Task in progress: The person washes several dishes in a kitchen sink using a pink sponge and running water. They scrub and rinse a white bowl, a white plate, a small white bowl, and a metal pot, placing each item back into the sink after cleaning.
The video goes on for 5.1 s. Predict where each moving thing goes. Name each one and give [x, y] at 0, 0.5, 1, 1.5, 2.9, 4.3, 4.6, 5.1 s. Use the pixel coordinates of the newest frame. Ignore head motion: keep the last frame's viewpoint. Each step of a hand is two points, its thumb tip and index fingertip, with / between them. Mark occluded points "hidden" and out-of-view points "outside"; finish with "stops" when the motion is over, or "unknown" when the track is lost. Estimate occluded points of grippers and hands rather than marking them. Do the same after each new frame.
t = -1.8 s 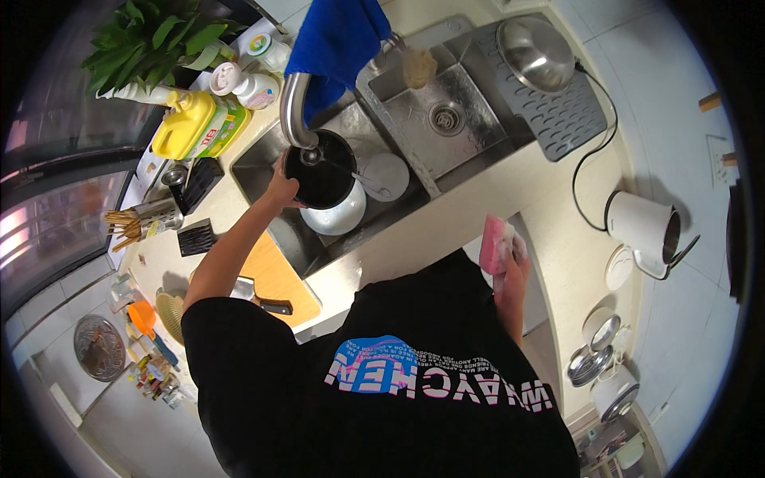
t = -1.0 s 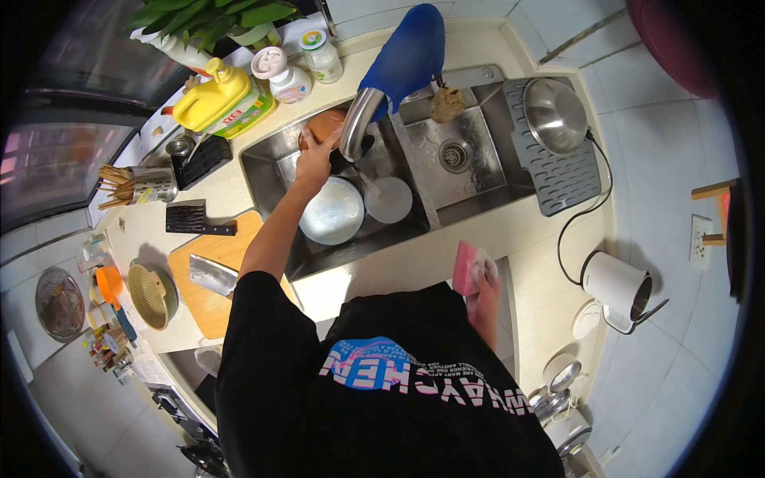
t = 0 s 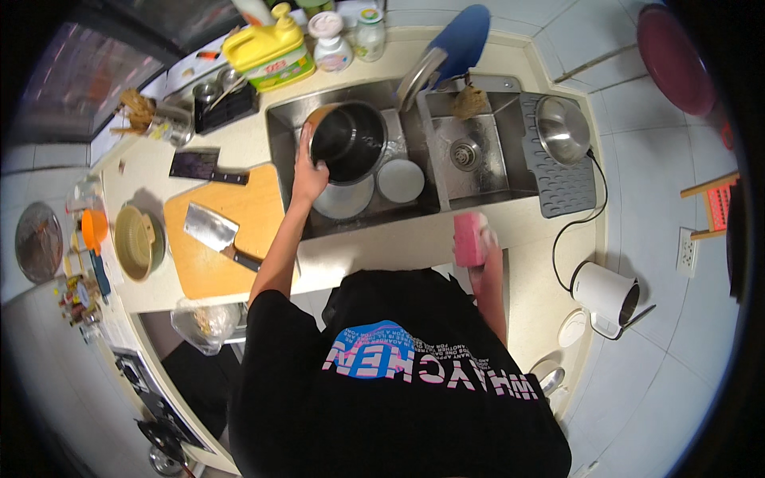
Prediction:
copper-colored pot with black interior: [347, 142] [331, 176] [354, 189] [369, 181] [362, 181] [323, 187] [315, 185] [314, 193]
pink sponge: [470, 239] [351, 182] [359, 188] [382, 160] [331, 176] [305, 163] [286, 205] [322, 214]
left hand: [320, 166]/[308, 126] [324, 212]/[291, 185] [345, 222]/[318, 190] [360, 221]/[328, 190] [341, 217]/[333, 199] [326, 229]/[309, 214] [314, 234]/[311, 215] [287, 214]/[305, 208]
right hand: [481, 236]/[470, 223] [366, 196]/[357, 190] [372, 198]/[373, 194] [385, 181]/[385, 177] [329, 171]/[332, 171] [318, 173]/[308, 159] [296, 200]/[286, 189] [338, 222]/[335, 216]

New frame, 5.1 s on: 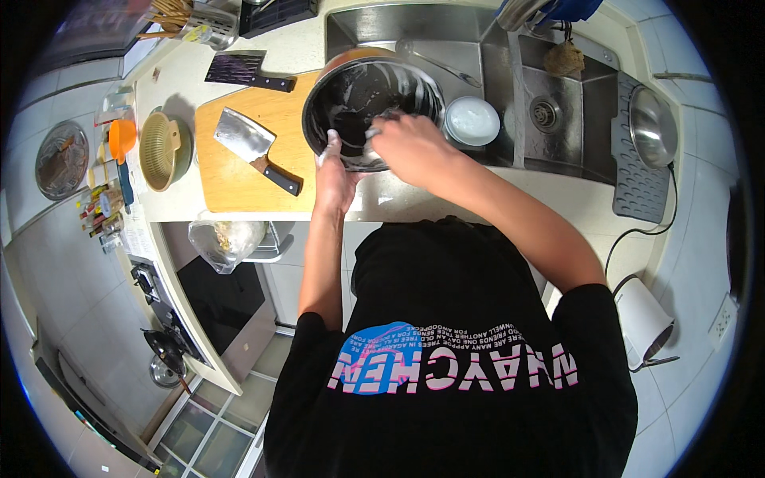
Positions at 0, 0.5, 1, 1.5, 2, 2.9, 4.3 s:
copper-colored pot with black interior: [372, 110] [381, 122] [387, 129] [382, 107] [389, 101] [413, 86] [419, 68]
pink sponge: [377, 136] [336, 119] [342, 105] [378, 82] [355, 77] hidden [442, 132]
left hand: [333, 129]/[357, 126] [333, 144]/[369, 140] [342, 147]/[350, 139] [360, 146]/[342, 112] [358, 141]/[331, 93] [387, 120]/[360, 80] [368, 91]/[377, 77]
right hand: [395, 149]/[391, 142] [346, 110]/[355, 89] [349, 97]/[338, 97] [395, 72]/[394, 68] [374, 92]/[365, 87] [426, 115]/[420, 111] [434, 100]/[423, 88]

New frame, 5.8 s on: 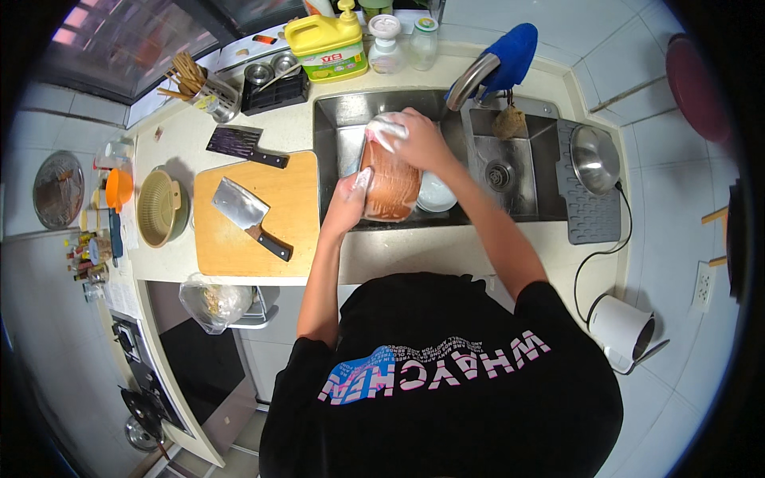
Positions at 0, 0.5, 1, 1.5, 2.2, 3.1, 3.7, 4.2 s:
copper-colored pot with black interior: [391, 174] [344, 138] [348, 162] [336, 176] [393, 163] [366, 135] [358, 133] [357, 138]
pink sponge: [385, 130] [397, 162] [347, 103] [371, 161] [394, 190] [440, 148] [426, 140] [422, 150]
left hand: [363, 173]/[375, 178] [288, 160]/[301, 141] [308, 164]/[321, 151] [312, 178]/[314, 162] [383, 215]/[391, 212] [370, 169]/[372, 167] [377, 165]/[379, 153] [377, 188]/[372, 178]
right hand: [385, 139]/[385, 124] [394, 148]/[396, 137] [357, 115]/[355, 102] [366, 165]/[368, 142] [411, 192]/[396, 185] [440, 142]/[436, 137] [428, 121]/[423, 126] [428, 144]/[432, 145]

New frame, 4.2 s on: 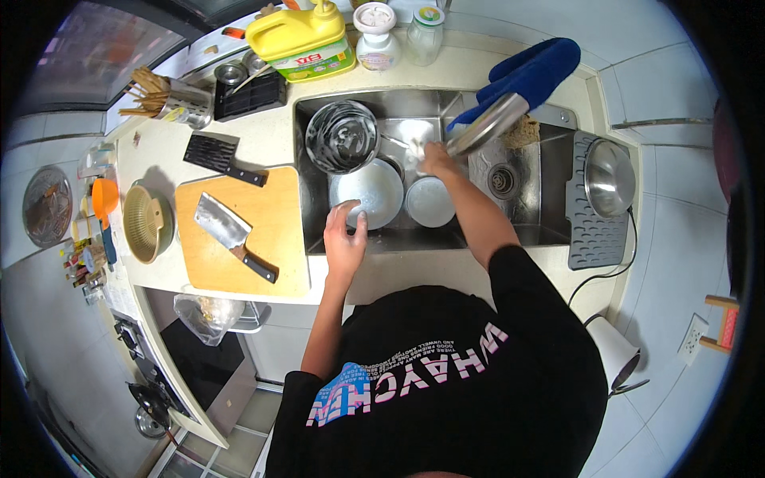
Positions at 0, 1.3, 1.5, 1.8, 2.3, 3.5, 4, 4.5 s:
pink sponge: [416, 153] [551, 303] [536, 270] [451, 187] [403, 187] [414, 192] [395, 161] [393, 173]
metal ladle: [394, 141] [410, 141] [408, 144] [416, 193] [401, 224] [360, 192] [382, 195] [390, 204]
left hand: [362, 215]/[357, 203] [412, 134]/[411, 141] [409, 146]/[415, 153] [410, 192]/[421, 199] [391, 222]/[397, 237] [362, 204]/[361, 213] [384, 206]/[382, 213] [390, 218]/[388, 223]
right hand: [423, 147]/[427, 148] [565, 288]/[555, 281] [550, 255]/[534, 252] [454, 194]/[457, 172] [400, 203]/[389, 191] [416, 190]/[417, 177] [401, 181]/[393, 168] [410, 187]/[399, 179]

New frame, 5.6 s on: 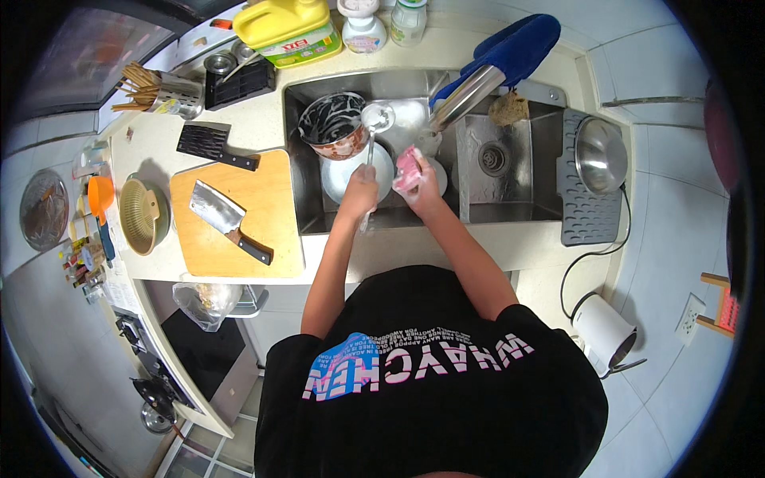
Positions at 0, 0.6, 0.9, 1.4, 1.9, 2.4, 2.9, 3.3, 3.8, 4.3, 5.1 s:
pink sponge: [408, 171] [420, 144] [408, 132] [416, 151] [414, 157] [399, 153] [409, 138] [401, 151] [407, 148] [392, 124] [395, 128]
metal ladle: [371, 153] [305, 228] [268, 275] [297, 261] [402, 165] [390, 153] [400, 151] [392, 160] hidden hidden hidden
left hand: [374, 169]/[378, 177] [312, 243]/[318, 258] [279, 284]/[288, 296] [308, 276]/[313, 288] [417, 163]/[413, 166] [401, 158]/[402, 161] [405, 151]/[402, 154] [394, 170]/[397, 177] [406, 155]/[405, 159] [393, 127]/[396, 128] [398, 135]/[394, 125]
right hand: [410, 154]/[406, 151] [416, 116]/[414, 124] [401, 106]/[407, 119] [405, 154]/[404, 147] [443, 151]/[442, 142] [508, 50]/[511, 50] [410, 126]/[402, 120] [393, 142]/[389, 135] [407, 124]/[405, 122] [405, 122]/[389, 121] [410, 141]/[407, 135]

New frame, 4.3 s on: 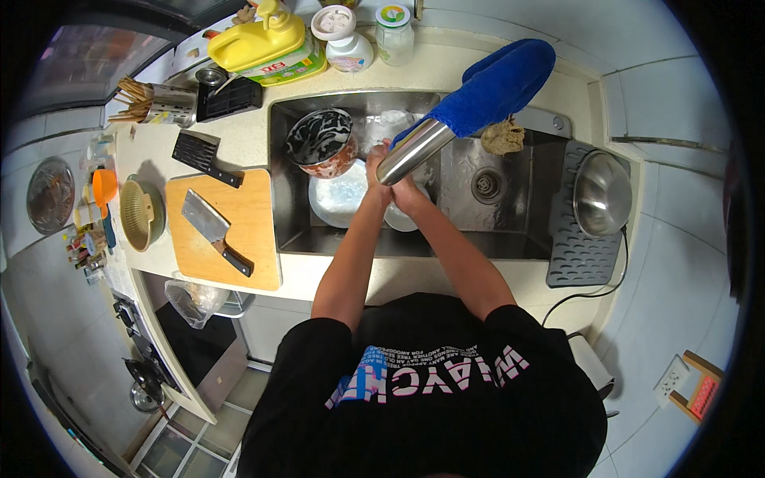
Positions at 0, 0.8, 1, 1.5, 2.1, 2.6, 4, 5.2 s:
pink sponge: [386, 146] [389, 150] [385, 163] [386, 153] [401, 177] [413, 180] [421, 189] [402, 184]
left hand: [388, 148]/[392, 149] [391, 158]/[389, 147] [392, 179]/[395, 169] [382, 158]/[388, 151] [379, 149]/[393, 154] [387, 162]/[387, 158] [408, 178]/[403, 160] [390, 162]/[395, 162]
right hand: [396, 147]/[383, 143] [402, 165]/[401, 158] [395, 162]/[393, 159] [395, 161]/[392, 148] [396, 151]/[390, 153] [401, 162]/[405, 154] [415, 174]/[419, 168] [399, 166]/[398, 169]

